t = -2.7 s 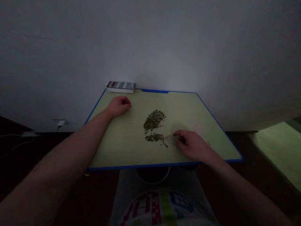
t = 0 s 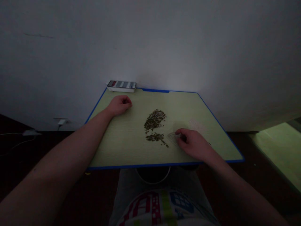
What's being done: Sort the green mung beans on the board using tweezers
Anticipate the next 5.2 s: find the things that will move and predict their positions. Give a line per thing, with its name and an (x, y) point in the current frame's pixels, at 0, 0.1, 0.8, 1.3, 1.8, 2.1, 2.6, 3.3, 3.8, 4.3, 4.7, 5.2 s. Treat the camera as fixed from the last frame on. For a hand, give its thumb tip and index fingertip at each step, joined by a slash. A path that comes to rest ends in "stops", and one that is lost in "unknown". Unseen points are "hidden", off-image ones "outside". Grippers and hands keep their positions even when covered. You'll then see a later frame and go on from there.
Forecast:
clear plastic scraper: (174, 136) (174, 136) (170, 137) (168, 136) (164, 141) (163, 143) (162, 153) (162, 151) (152, 147) (156, 158) (163, 152) (166, 139)
small bunch of green mung beans: (165, 144) (165, 144) (165, 144) (165, 144) (162, 145) (162, 148) (161, 159) hidden hidden hidden hidden hidden
right hand: (179, 139)/(175, 135) (179, 138)/(175, 135) (176, 140)/(170, 136) (174, 139)/(168, 135) (171, 140)/(165, 138) (170, 143)/(164, 140) (170, 153)/(166, 153) (171, 153)/(163, 151) (158, 144)/(153, 145) (161, 154)/(159, 157) (171, 151)/(168, 154) (171, 139)/(166, 137)

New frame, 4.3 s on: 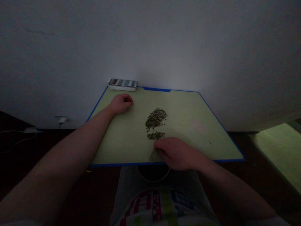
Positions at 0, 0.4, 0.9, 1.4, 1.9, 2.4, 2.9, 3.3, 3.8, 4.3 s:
clear plastic scraper: (157, 156) (164, 150) (167, 138) (164, 137) (154, 146) (155, 157) (168, 152) (168, 144) (168, 138) (166, 142)
right hand: (162, 152)/(160, 155) (172, 149)/(169, 152) (172, 137)/(167, 136) (169, 135)/(164, 135) (161, 144)/(158, 146) (163, 154)/(161, 156) (175, 157)/(168, 153) (173, 151)/(166, 143) (174, 145)/(168, 137) (172, 152)/(164, 143)

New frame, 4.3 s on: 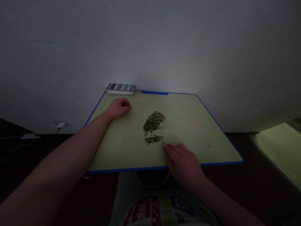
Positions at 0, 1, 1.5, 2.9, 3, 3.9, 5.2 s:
clear plastic scraper: (164, 146) (173, 129) (183, 128) (170, 135) (170, 136) (172, 139) (162, 155)
right hand: (170, 156)/(162, 147) (177, 137)/(172, 128) (188, 135)/(183, 128) (176, 134)/(171, 133) (177, 135)/(171, 133) (178, 138)/(172, 135) (170, 155)/(162, 148)

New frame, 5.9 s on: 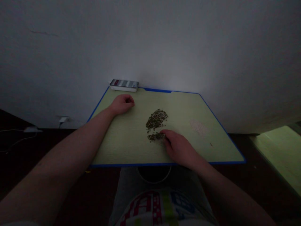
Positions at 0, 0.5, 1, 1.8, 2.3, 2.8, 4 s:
clear plastic scraper: (162, 139) (153, 148) (163, 157) (162, 161) (181, 156) (181, 156) (173, 144)
right hand: (166, 140)/(160, 133) (161, 147)/(155, 145) (171, 158)/(163, 154) (172, 164)/(162, 160) (189, 159)/(180, 154) (191, 162)/(184, 160) (179, 154)/(175, 147)

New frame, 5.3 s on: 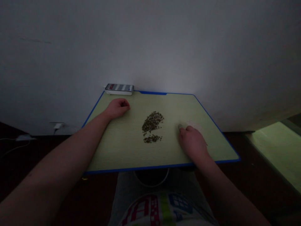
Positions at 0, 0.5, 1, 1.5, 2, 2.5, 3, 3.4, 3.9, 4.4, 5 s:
clear plastic scraper: (180, 129) (180, 130) (166, 139) (167, 142) (166, 143) (164, 146) (164, 145) (160, 145) (168, 141) (169, 141) (172, 136)
right hand: (182, 132)/(181, 133) (183, 135)/(180, 132) (174, 144)/(166, 140) (175, 147)/(168, 143) (175, 148)/(167, 144) (174, 151)/(164, 146) (174, 150)/(165, 146) (168, 153)/(160, 146) (173, 149)/(166, 143) (175, 150)/(169, 143) (180, 140)/(173, 137)

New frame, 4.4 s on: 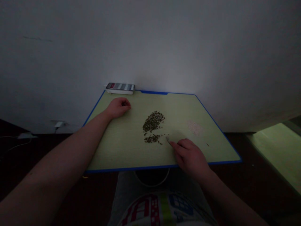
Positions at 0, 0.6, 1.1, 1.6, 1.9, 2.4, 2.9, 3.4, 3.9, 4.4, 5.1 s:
clear plastic scraper: (169, 141) (173, 136) (175, 136) (173, 134) (172, 134) (170, 138) (171, 134) (168, 137) (168, 139) (169, 135) (167, 141)
right hand: (176, 150)/(169, 143) (181, 140)/(174, 137) (182, 141)/(175, 137) (180, 138)/(174, 135) (178, 137)/(172, 135) (178, 143)/(172, 140) (178, 137)/(171, 135) (176, 140)/(169, 138) (177, 142)/(169, 140) (175, 139)/(168, 137) (175, 144)/(168, 142)

